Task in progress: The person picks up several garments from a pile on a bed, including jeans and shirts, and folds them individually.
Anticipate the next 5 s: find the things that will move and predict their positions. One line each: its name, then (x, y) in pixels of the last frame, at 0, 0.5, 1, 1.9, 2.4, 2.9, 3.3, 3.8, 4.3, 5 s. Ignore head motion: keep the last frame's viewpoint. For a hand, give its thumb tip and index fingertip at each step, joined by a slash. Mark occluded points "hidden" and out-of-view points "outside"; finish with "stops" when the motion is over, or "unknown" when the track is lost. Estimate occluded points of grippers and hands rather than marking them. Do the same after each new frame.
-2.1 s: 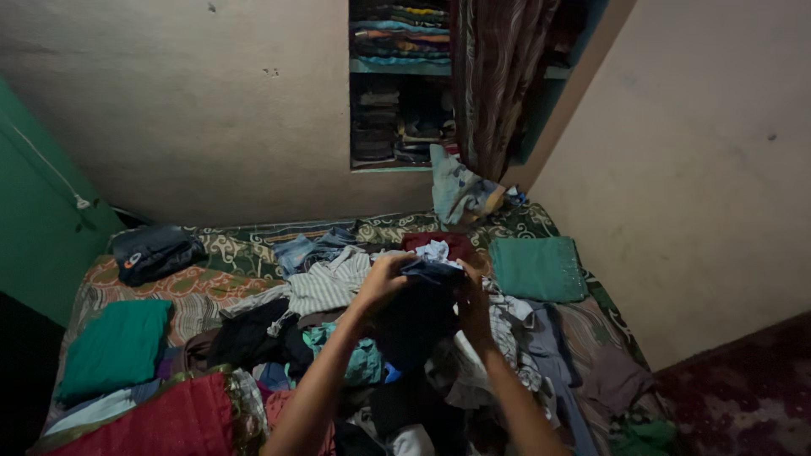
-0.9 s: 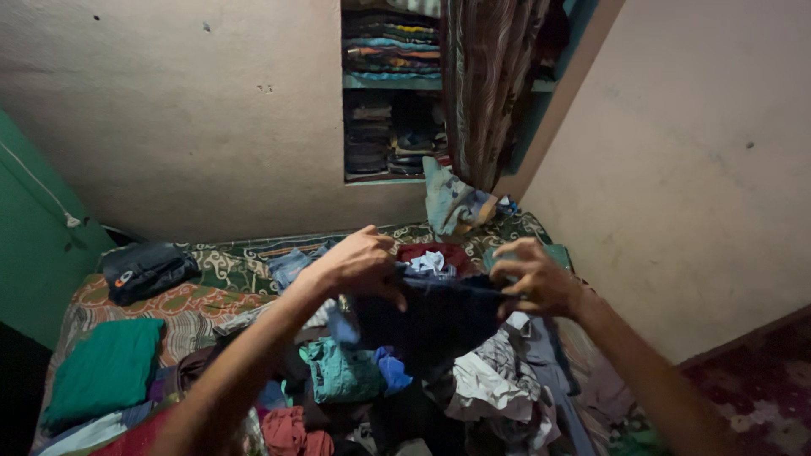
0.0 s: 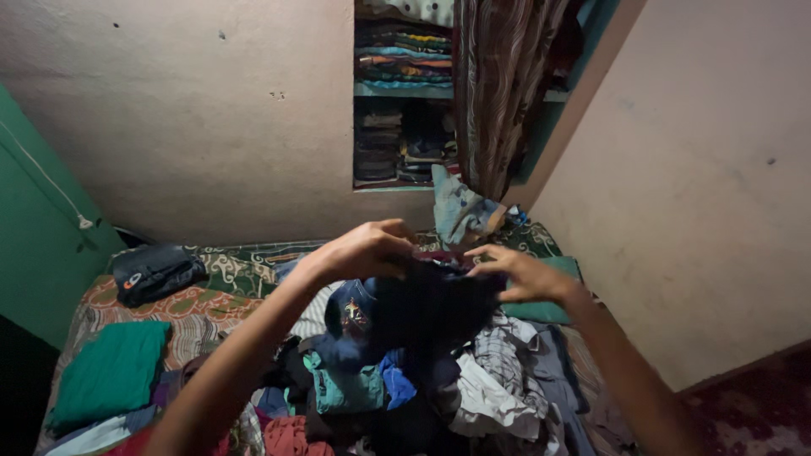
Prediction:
dark blue embroidered jeans: (412, 310) (421, 314) (439, 315) (418, 292) (423, 288) (419, 230) (398, 228) (359, 266) (366, 361) (370, 359)
left hand: (401, 276)/(416, 257) (417, 252)/(426, 227) (459, 314)/(450, 244) (414, 253)/(411, 237) (435, 264)/(441, 189) (419, 101)/(431, 65) (445, 112)/(469, 72) (311, 125)/(320, 99) outside/(408, 408) (418, 432)/(400, 393)
right hand: (495, 299)/(468, 280) (468, 321)/(454, 303) (471, 294)/(461, 271) (473, 251)/(482, 223) (432, 244)/(444, 222) (435, 200)/(459, 162) (394, 294)/(396, 276) (420, 394)/(422, 385) (444, 412)/(439, 420) (465, 419)/(453, 397)

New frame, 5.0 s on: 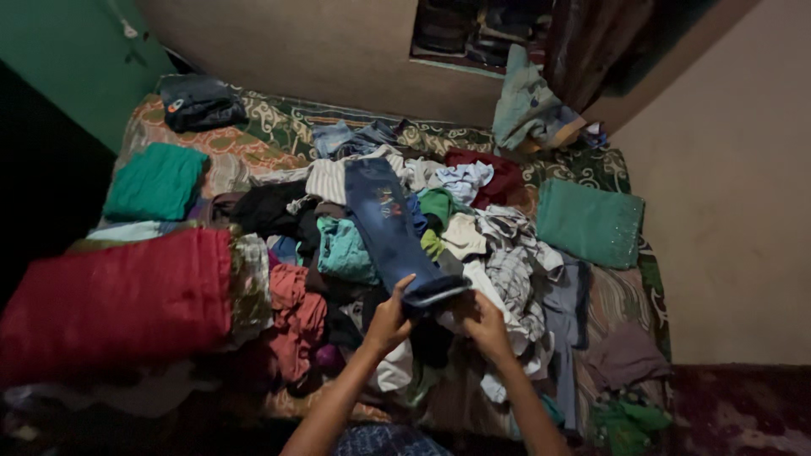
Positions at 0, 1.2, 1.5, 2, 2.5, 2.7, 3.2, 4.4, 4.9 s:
dark blue embroidered jeans: (390, 234) (391, 238) (389, 234) (388, 238) (387, 243) (390, 241) (397, 239) (395, 211) (394, 227)
left hand: (416, 314)/(410, 275) (409, 323)/(410, 319) (398, 333)/(407, 313) (391, 315)/(394, 299) (402, 334)/(400, 298) (385, 318)/(392, 291) (387, 318)/(381, 295) (385, 219)/(357, 217) (378, 234)/(366, 238)
right hand: (465, 319)/(460, 296) (448, 298)/(448, 288) (453, 294)/(450, 285) (454, 310)/(447, 297) (452, 324)/(442, 303) (455, 319)/(444, 303) (416, 230)/(413, 225) (419, 210)/(416, 220) (407, 219)/(406, 226)

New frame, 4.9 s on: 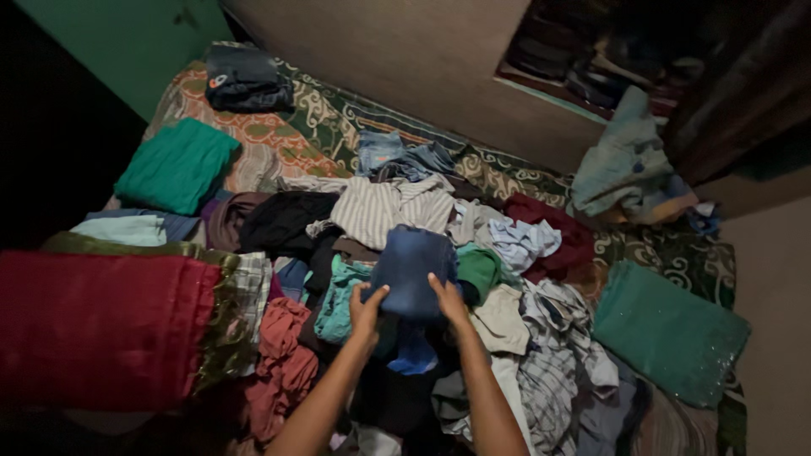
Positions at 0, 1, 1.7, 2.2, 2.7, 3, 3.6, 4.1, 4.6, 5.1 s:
dark blue embroidered jeans: (414, 272) (344, 206) (239, 76) (284, 120) (267, 71) (253, 128) stops
black pants: (285, 223) (285, 223) (285, 223) (285, 223) (285, 223) (285, 223) (285, 223) (275, 214) (320, 207) (446, 297)
small royal blue garment: hidden hidden hidden hidden (240, 147) (284, 175) (306, 165) stops
left hand: (387, 287)/(374, 284) (301, 210)/(282, 191) (185, 101)/(163, 79) (229, 121)/(223, 101) (203, 91)/(189, 65) (216, 180)/(196, 166) (258, 227)/(259, 221) (290, 224)/(285, 229) (366, 296)/(373, 269) (378, 304)/(365, 267)
right hand: (430, 273)/(428, 274) (354, 215)/(383, 204) (235, 84)/(278, 64) (282, 124)/(316, 115) (268, 91)/(311, 77) (285, 189)/(295, 177) (293, 239)/(284, 229) (311, 258)/(313, 247) (366, 263)/(381, 251) (539, 368)/(535, 342)

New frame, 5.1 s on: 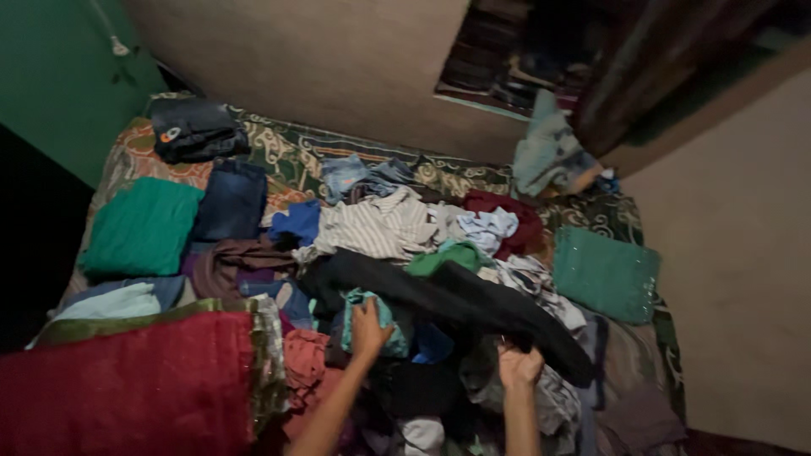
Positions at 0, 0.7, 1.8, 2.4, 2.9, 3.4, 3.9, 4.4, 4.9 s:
black pants: (450, 300) (498, 329) (513, 331) (551, 263) (582, 268) (600, 260) (661, 266) (590, 292) (441, 340)
left hand: (393, 326)/(373, 297) (433, 327)/(425, 329) (457, 359)/(471, 349) (472, 178)/(491, 164) (574, 220)/(579, 200) (564, 249)/(564, 194) (496, 310)/(506, 298) (398, 284)/(394, 270) (334, 275)/(325, 269)
right hand: (539, 331)/(528, 313) (465, 394)/(453, 375) (470, 329)/(453, 323) (576, 255)/(584, 214) (609, 241)/(608, 199) (670, 249)/(654, 196) outside (769, 322)/(762, 268) (533, 368)/(545, 331)

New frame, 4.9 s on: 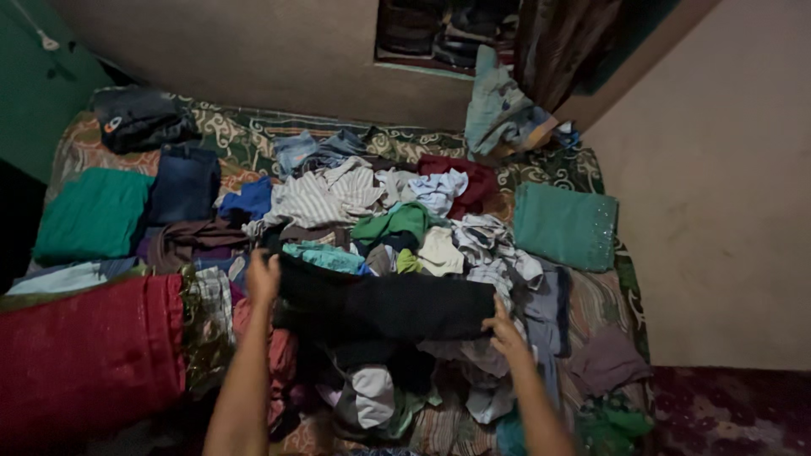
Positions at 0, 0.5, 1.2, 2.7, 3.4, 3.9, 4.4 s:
black pants: (387, 304) (419, 313) (444, 294) (617, 308) (587, 291) stops
maroon shirt: (470, 181) (470, 181) (470, 181) (470, 181) (470, 181) (470, 181) (460, 205)
left hand: (275, 251)/(267, 247) (467, 332)/(469, 304) (459, 312)/(450, 313) (562, 327)/(552, 325) (504, 278)/(497, 248) (481, 239)/(473, 215) (447, 241)/(434, 236)
right hand: (481, 323)/(494, 288) (476, 332)/(487, 295) (482, 295)/(504, 293) (654, 342)/(682, 340) (518, 271)/(526, 250) (473, 214)/(476, 200) (459, 273)/(448, 264)

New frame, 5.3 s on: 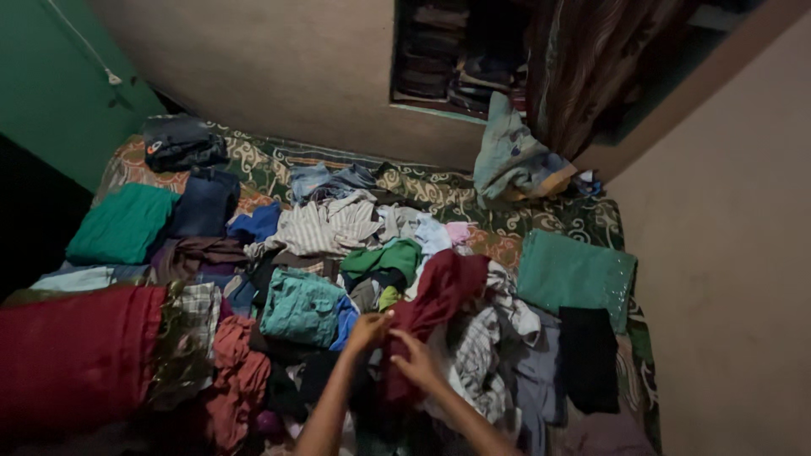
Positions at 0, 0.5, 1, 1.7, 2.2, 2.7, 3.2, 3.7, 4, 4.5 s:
maroon shirt: (431, 310) (391, 320) (451, 304) (476, 321) (501, 346) (450, 347) (414, 334) (365, 315) (373, 333) (352, 331)
left hand: (394, 312)/(393, 319) (346, 279)/(343, 276) (459, 366)/(471, 353) (473, 387)/(482, 379) (499, 361)/(511, 343) (427, 299)/(437, 286) (364, 270)/(362, 268) (288, 250)/(283, 245) (420, 288)/(418, 253) (422, 271)/(427, 264)
right hand: (392, 358)/(392, 329) (393, 385)/(394, 371) (450, 298)/(463, 284) (483, 323)/(477, 307) (484, 326)/(477, 310) (447, 326)/(441, 312) (405, 329)/(398, 315) (531, 288)/(535, 282) (468, 293)/(485, 271) (461, 309)/(451, 299)

